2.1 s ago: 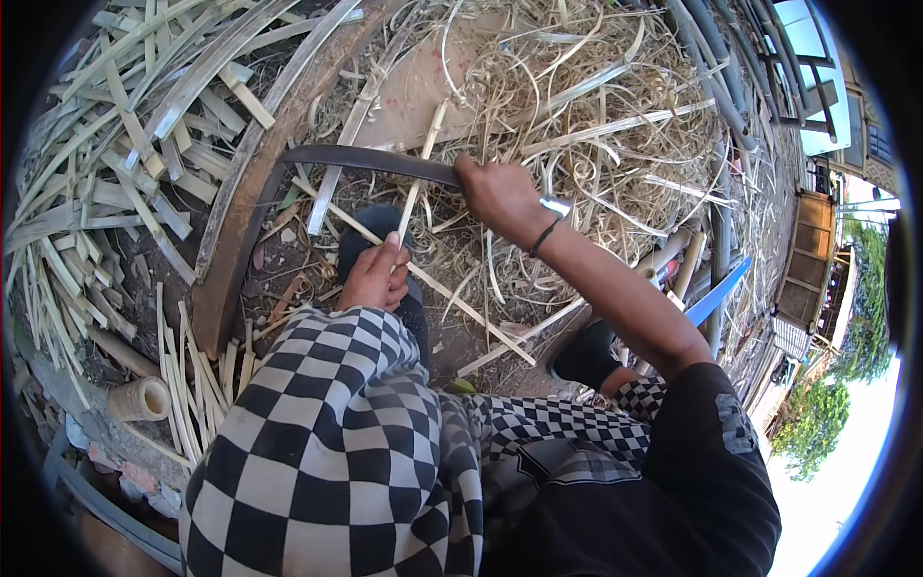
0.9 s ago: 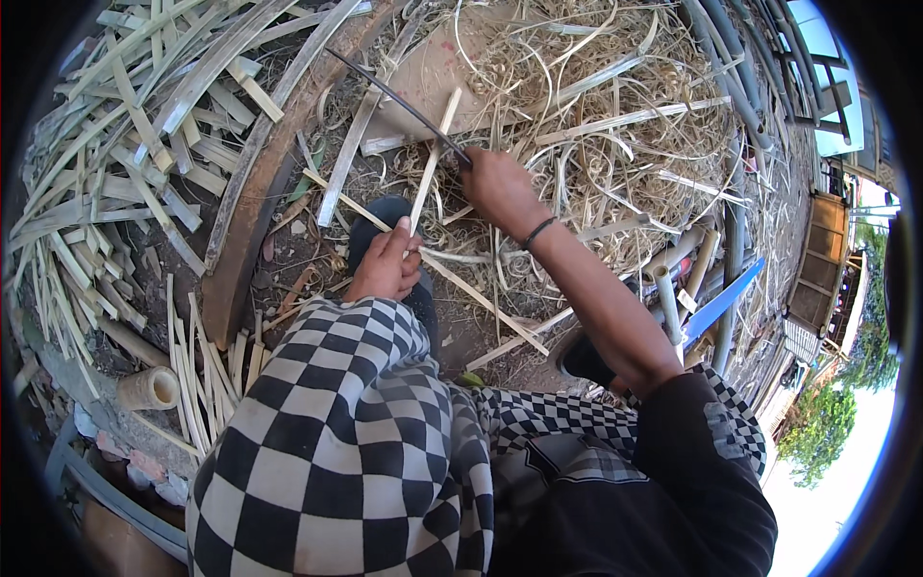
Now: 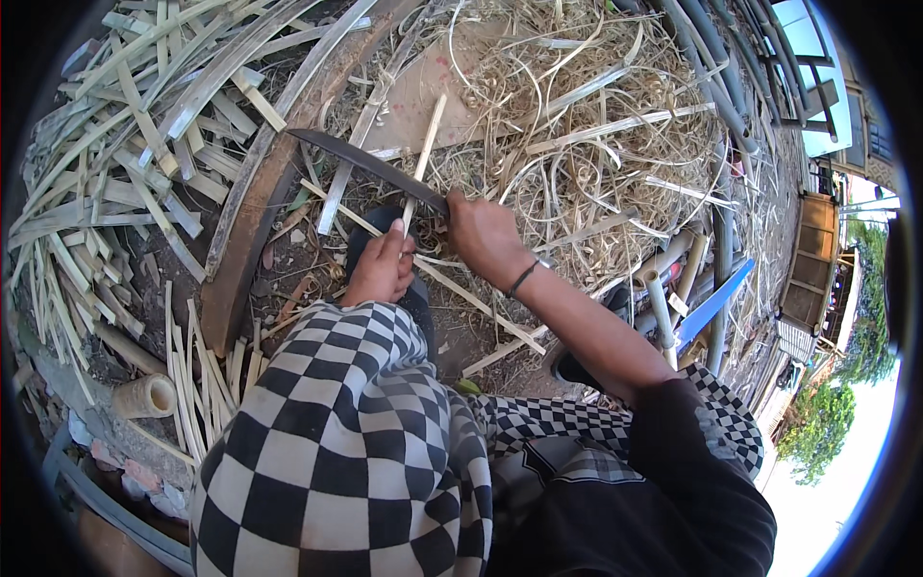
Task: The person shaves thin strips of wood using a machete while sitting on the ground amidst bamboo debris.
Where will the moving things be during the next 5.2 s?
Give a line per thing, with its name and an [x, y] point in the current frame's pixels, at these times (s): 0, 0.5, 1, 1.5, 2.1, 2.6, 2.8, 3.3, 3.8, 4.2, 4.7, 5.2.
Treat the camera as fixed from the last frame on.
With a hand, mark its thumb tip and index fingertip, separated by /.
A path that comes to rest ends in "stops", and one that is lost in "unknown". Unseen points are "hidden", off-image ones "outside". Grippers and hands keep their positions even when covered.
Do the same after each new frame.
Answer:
machete: [404, 182] [425, 159] [419, 136] [440, 126] [449, 129] [520, 119] [505, 147] stops
flat pale bamboo strip: [404, 228] [412, 227] [411, 226] [414, 224] [416, 228] [397, 239] [391, 250] [364, 251] [385, 226] stops
left hand: [401, 220]/[410, 252] [407, 219]/[415, 250] [410, 223]/[414, 251] [413, 222]/[414, 251] [416, 221]/[416, 250] [413, 231]/[401, 242] [404, 240]/[392, 241] [375, 257]/[365, 239] [373, 237]/[364, 217] [362, 236]/[360, 213] [378, 229]/[370, 213] [387, 232]/[377, 221]
right hand: [458, 208]/[464, 202] [472, 192]/[475, 192] [460, 175]/[460, 172] [470, 161]/[475, 159] [495, 158]/[497, 157] [530, 145]/[542, 142] [520, 155]/[528, 122] [518, 237]/[513, 217] [496, 244]/[499, 221] [490, 233]/[502, 216] [512, 181]/[542, 130] [520, 150]/[508, 163]

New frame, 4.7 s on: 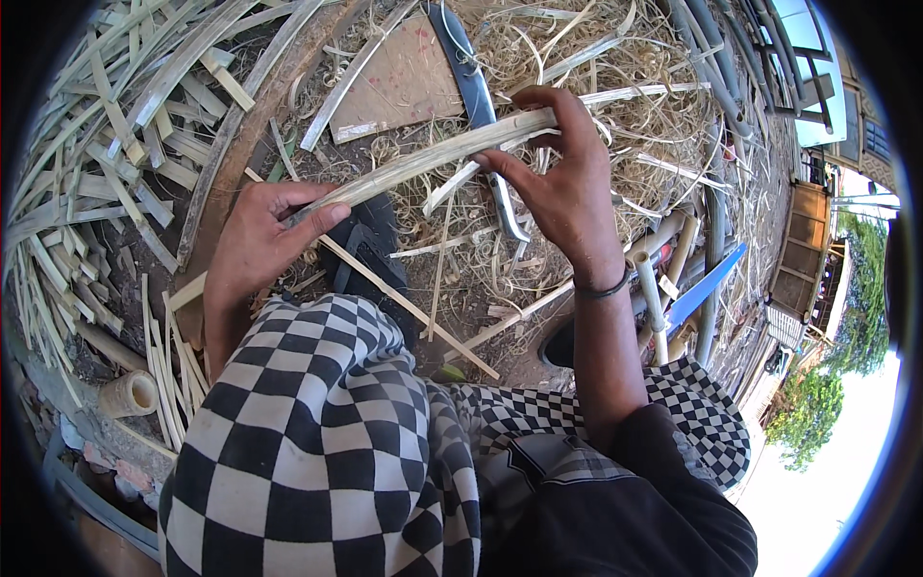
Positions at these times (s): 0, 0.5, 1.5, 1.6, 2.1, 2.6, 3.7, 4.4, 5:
machete: [482, 115] [482, 115] [474, 117] [480, 118] [436, 152] [394, 183] [395, 192] [470, 135] [486, 130]
flat pale bamboo strip: [346, 196] [353, 203] [350, 228] [357, 222] [365, 224] [372, 218] stops
left hand: [342, 211]/[336, 194] [353, 214]/[345, 202] [357, 227]/[361, 223] [362, 223]/[362, 222] [373, 223]/[365, 234] [379, 216]/[366, 216] stops
right hand: [487, 155]/[520, 99] [494, 119]/[482, 134] [480, 158]/[506, 137] [485, 158]/[510, 140] [482, 182]/[492, 179] [448, 196]/[457, 189] [463, 191]/[471, 191] [500, 174]/[508, 176] [516, 170]/[521, 173]

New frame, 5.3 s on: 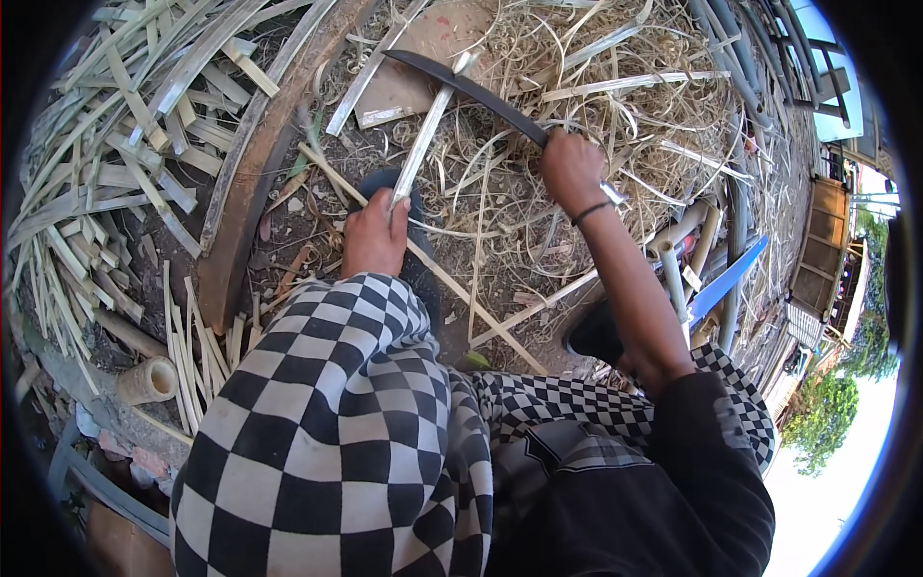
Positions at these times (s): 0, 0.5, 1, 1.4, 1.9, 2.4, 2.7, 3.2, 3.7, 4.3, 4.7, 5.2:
machete: [506, 113] [459, 159] [511, 109] [469, 135] [486, 127] [485, 139] [456, 133] [459, 131] [468, 128] [342, 97] [346, 94] [390, 98]
flat pale bamboo strip: [397, 199] [386, 216] [395, 199] [386, 208] [372, 227] [339, 232] [311, 236] [236, 51] [308, 123] [265, 183] [326, 169] [338, 174]
left hand: [401, 201]/[390, 208] [400, 204]/[393, 210] [395, 197]/[389, 203] [396, 199]/[389, 205] [374, 234]/[369, 201] [193, 311]/[282, 251] [248, 315]/[272, 290] unknown
right hand: [542, 150]/[546, 154] [525, 172]/[530, 172] [537, 148]/[545, 156] [521, 164]/[530, 169] [516, 175]/[528, 174] [473, 163]/[482, 172] [456, 166]/[470, 166] [469, 165]/[473, 157] [480, 179]/[489, 177] [402, 176]/[410, 171] [402, 174]/[413, 165] [424, 162]/[434, 154]

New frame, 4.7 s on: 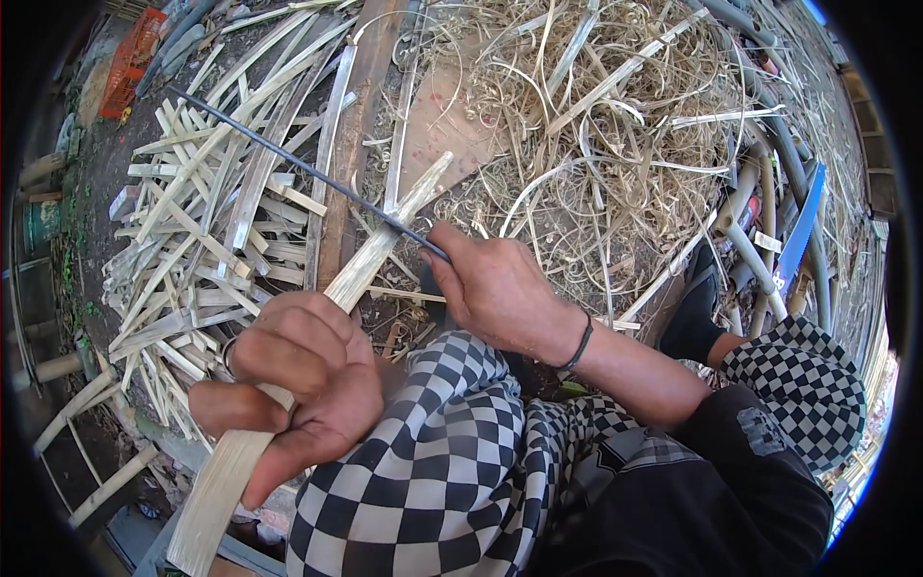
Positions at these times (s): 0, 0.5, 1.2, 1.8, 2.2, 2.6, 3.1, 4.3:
machete: [368, 206] [405, 195] [392, 200] [443, 164] [400, 183] [437, 173] [410, 184] [406, 172]
left hand: [253, 512]/[267, 400] [261, 496]/[282, 382] [253, 507]/[268, 397] [250, 491]/[272, 387] [256, 499]/[275, 393] [261, 493]/[278, 388] [256, 493]/[278, 389] [269, 498]/[286, 400]
right hand: [435, 255]/[444, 243] [451, 237]/[459, 227] [445, 226]/[450, 214] [470, 199]/[478, 194] [456, 207]/[466, 200] [475, 205]/[483, 202] [461, 227]/[466, 216] [453, 208]/[461, 205]

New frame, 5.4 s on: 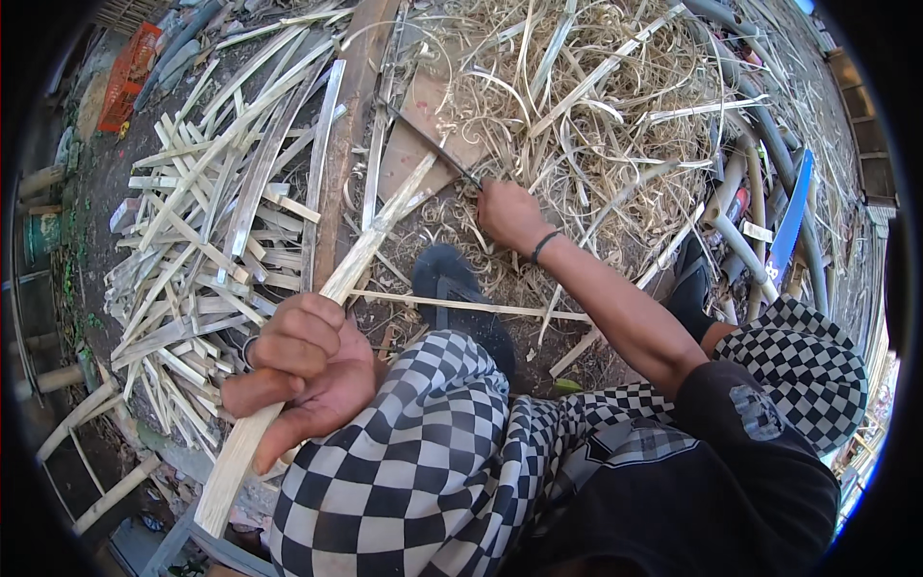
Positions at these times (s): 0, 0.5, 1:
machete: [457, 167] [394, 204] [383, 194]
right hand: [476, 197]/[482, 197] [432, 228]/[434, 222] [426, 225]/[430, 216]

